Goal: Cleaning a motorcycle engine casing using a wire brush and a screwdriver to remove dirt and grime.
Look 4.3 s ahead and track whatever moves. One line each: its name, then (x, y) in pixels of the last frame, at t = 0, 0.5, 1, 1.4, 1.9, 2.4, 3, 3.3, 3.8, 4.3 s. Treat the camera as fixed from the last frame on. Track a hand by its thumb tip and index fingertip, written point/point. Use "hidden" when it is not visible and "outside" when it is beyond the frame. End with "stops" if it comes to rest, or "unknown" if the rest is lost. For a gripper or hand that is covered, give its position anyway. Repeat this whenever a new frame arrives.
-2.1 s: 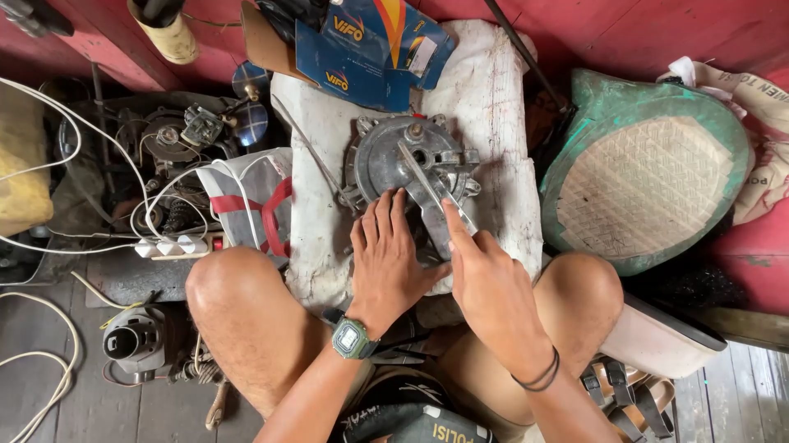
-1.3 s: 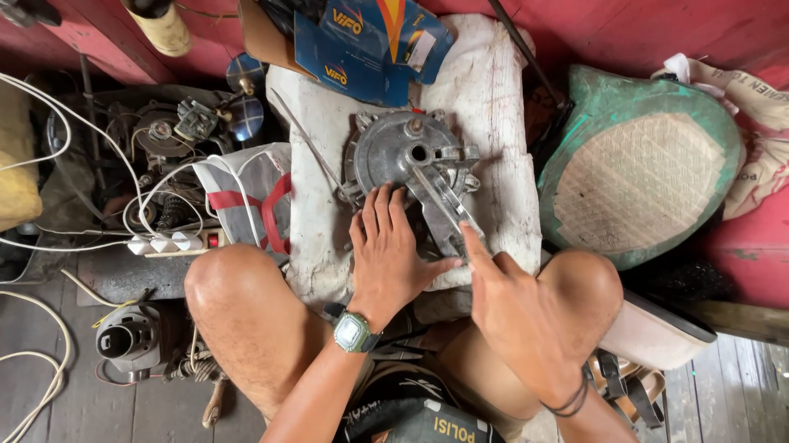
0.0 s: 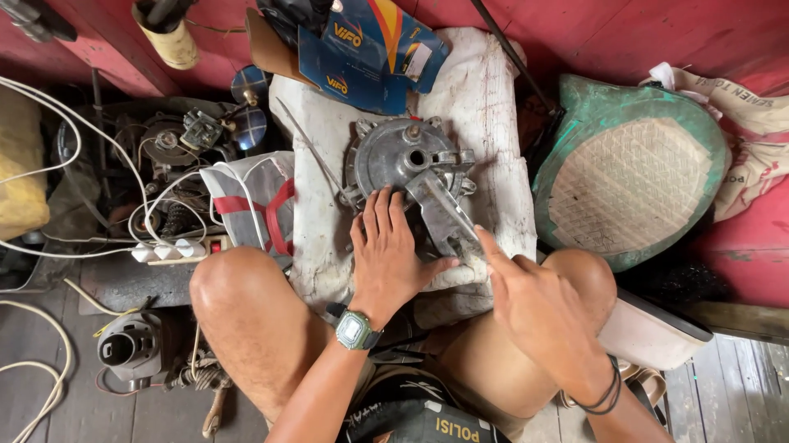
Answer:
wire brush with red handle: (473, 233) (451, 194) (416, 177) (420, 185) (440, 169) (450, 174) (450, 178) (442, 172) stops
left hand: (461, 261)/(396, 195) (457, 268)/(397, 196) (447, 267)/(400, 197) (438, 268)/(399, 199) (449, 266)/(398, 197) (453, 263)/(399, 195) (452, 262)/(398, 196) (447, 266)/(397, 198) stops
right hand: (498, 278)/(480, 227) (478, 226)/(465, 201) (442, 204)/(438, 193) (431, 213)/(432, 213) (451, 193)/(451, 192) (455, 202)/(457, 189) (446, 195)/(457, 197) (432, 191)/(450, 192) stops

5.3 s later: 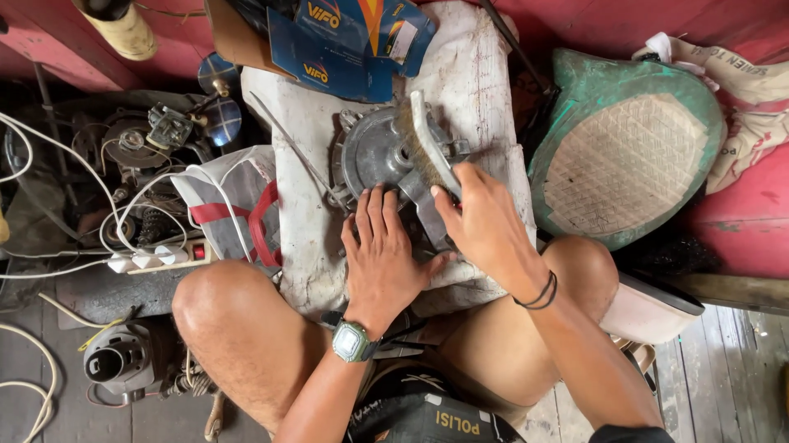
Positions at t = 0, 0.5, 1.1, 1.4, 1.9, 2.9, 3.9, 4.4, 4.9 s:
wire brush with red handle: (441, 165) (433, 177) (437, 172) (436, 176) (425, 183) (426, 182) (427, 176) (431, 165) (423, 175)
right hand: (441, 190)/(454, 181) (434, 205)/(441, 196) (438, 197)/(448, 192) (431, 203)/(447, 198) (423, 216)/(436, 201) (422, 216)/(439, 210) (420, 207)/(440, 202) (430, 192)/(446, 186) (415, 204)/(434, 197)

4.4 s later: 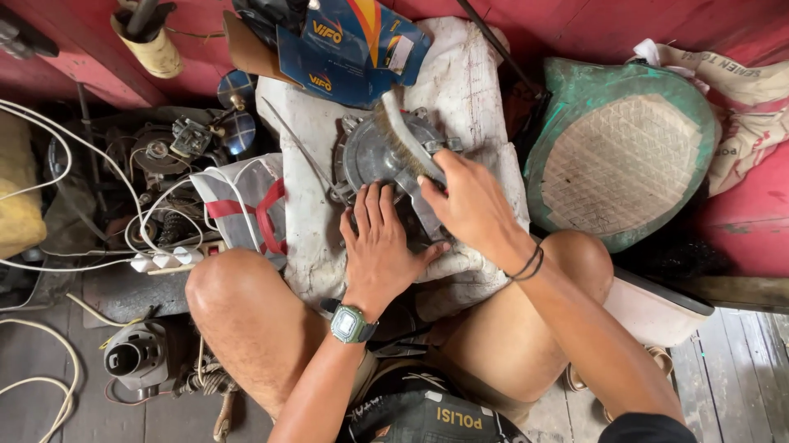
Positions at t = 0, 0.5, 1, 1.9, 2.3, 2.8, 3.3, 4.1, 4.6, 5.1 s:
wire brush with red handle: (423, 159) (415, 169) (421, 166) (414, 177) (448, 210) (462, 240) (473, 234) (438, 203) (452, 227) (452, 242)
right hand: (421, 184)/(438, 179) (408, 196)/(427, 190) (426, 193)/(435, 186) (423, 210)/(420, 168) (456, 250)/(455, 206) (465, 272)/(460, 233) (477, 268)/(471, 228) (448, 234)/(445, 200) (456, 261)/(455, 224) (456, 269)/(453, 235)

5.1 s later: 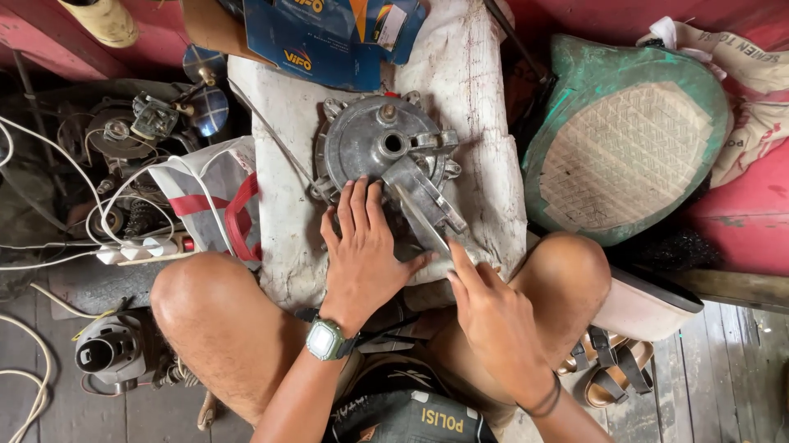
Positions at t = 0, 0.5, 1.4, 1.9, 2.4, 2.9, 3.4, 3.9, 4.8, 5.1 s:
wire brush with red handle: (446, 249) (463, 205) (459, 255) (424, 206) (419, 194) (418, 190) (424, 198) (437, 211) (465, 258) (424, 197)
left hand: (436, 263)/(376, 190) (439, 263)/(375, 178) (436, 253)/(374, 164) (432, 251)/(374, 180) (429, 248)/(372, 182) (427, 246)/(372, 182) (430, 247)/(372, 183) (434, 256)/(374, 186) (430, 250)/(372, 182) (430, 249)/(373, 183)
right hand: (450, 278)/(448, 241) (474, 249)/(486, 207) (470, 300)/(468, 255) (444, 256)/(431, 213) (442, 246)/(429, 200) (439, 242)/(426, 196) (444, 247)/(432, 203) (457, 255)/(439, 212) (476, 300)/(470, 254) (444, 246)/(432, 202)

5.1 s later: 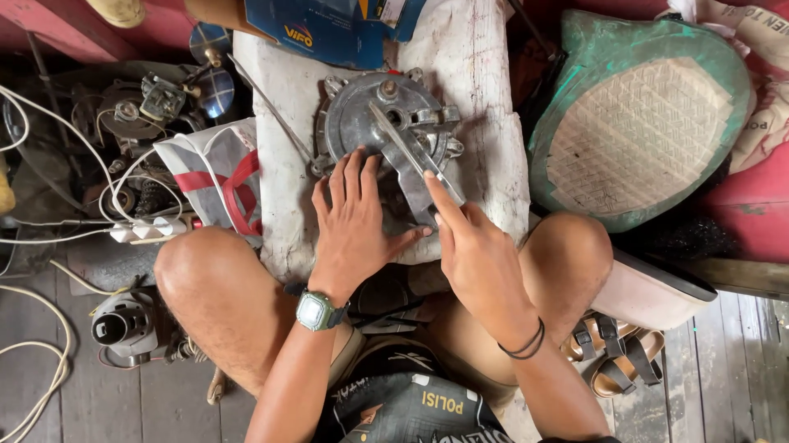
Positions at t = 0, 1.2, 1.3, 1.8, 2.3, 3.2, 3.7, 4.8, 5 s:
wire brush with red handle: (422, 172) (439, 217) (462, 241) (465, 229) (449, 211) (412, 173) (412, 186) (407, 184) (432, 242)
left hand: (428, 227)/(372, 159) (433, 230)/(370, 163) (429, 231)/(370, 159) (427, 232)/(371, 159) (432, 232)/(371, 162) (424, 239)/(373, 165) (423, 231)/(373, 162) (417, 244)/(376, 166) (420, 236)/(372, 161)
right hand: (442, 222)/(430, 177) (456, 261)/(447, 213) (482, 290)/(472, 243) (484, 276)/(474, 229) (470, 260)/(457, 213) (438, 215)/(416, 172) (431, 234)/(422, 187) (427, 234)/(412, 185) (442, 293)/(439, 242)

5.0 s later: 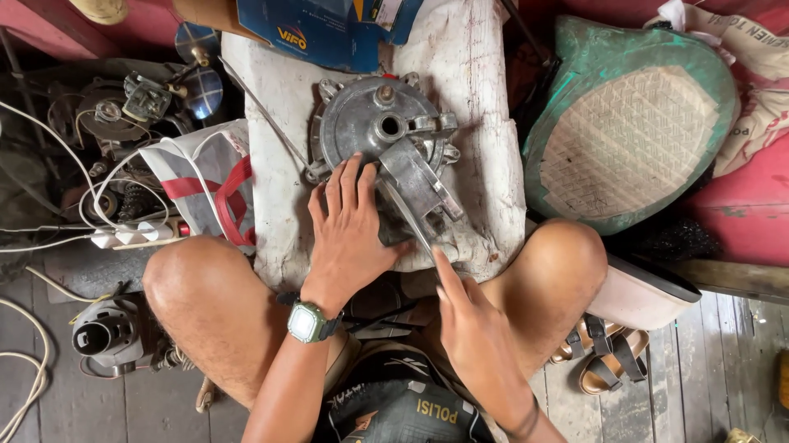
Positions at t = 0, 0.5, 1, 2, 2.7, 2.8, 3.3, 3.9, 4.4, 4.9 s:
wire brush with red handle: (430, 247) (442, 236) (444, 208) (510, 162) (496, 175) (508, 180) (514, 170) (488, 113) (484, 106) (486, 133)
grey metal bracket arm: (420, 185) (420, 185) (420, 185) (424, 186) (423, 196) (424, 205) (430, 244) (415, 178) (412, 178) (418, 198)
left hand: (417, 241)/(368, 165) (426, 239)/(369, 168) (432, 241)/(371, 169) (432, 201)/(381, 158) (427, 197)/(383, 164) (428, 225)/(385, 171) (397, 251)/(406, 252) (437, 238)/(415, 217) (398, 230)/(401, 208) (432, 224)/(399, 181)
right hand: (441, 299)/(438, 247) (450, 281)/(448, 233) (462, 256)/(451, 207) (509, 205)/(500, 194) (498, 219)/(487, 212) (503, 223)/(489, 214) (511, 217)/(499, 216) (481, 157)/(466, 149) (482, 149)/(466, 146) (487, 181)/(471, 171)

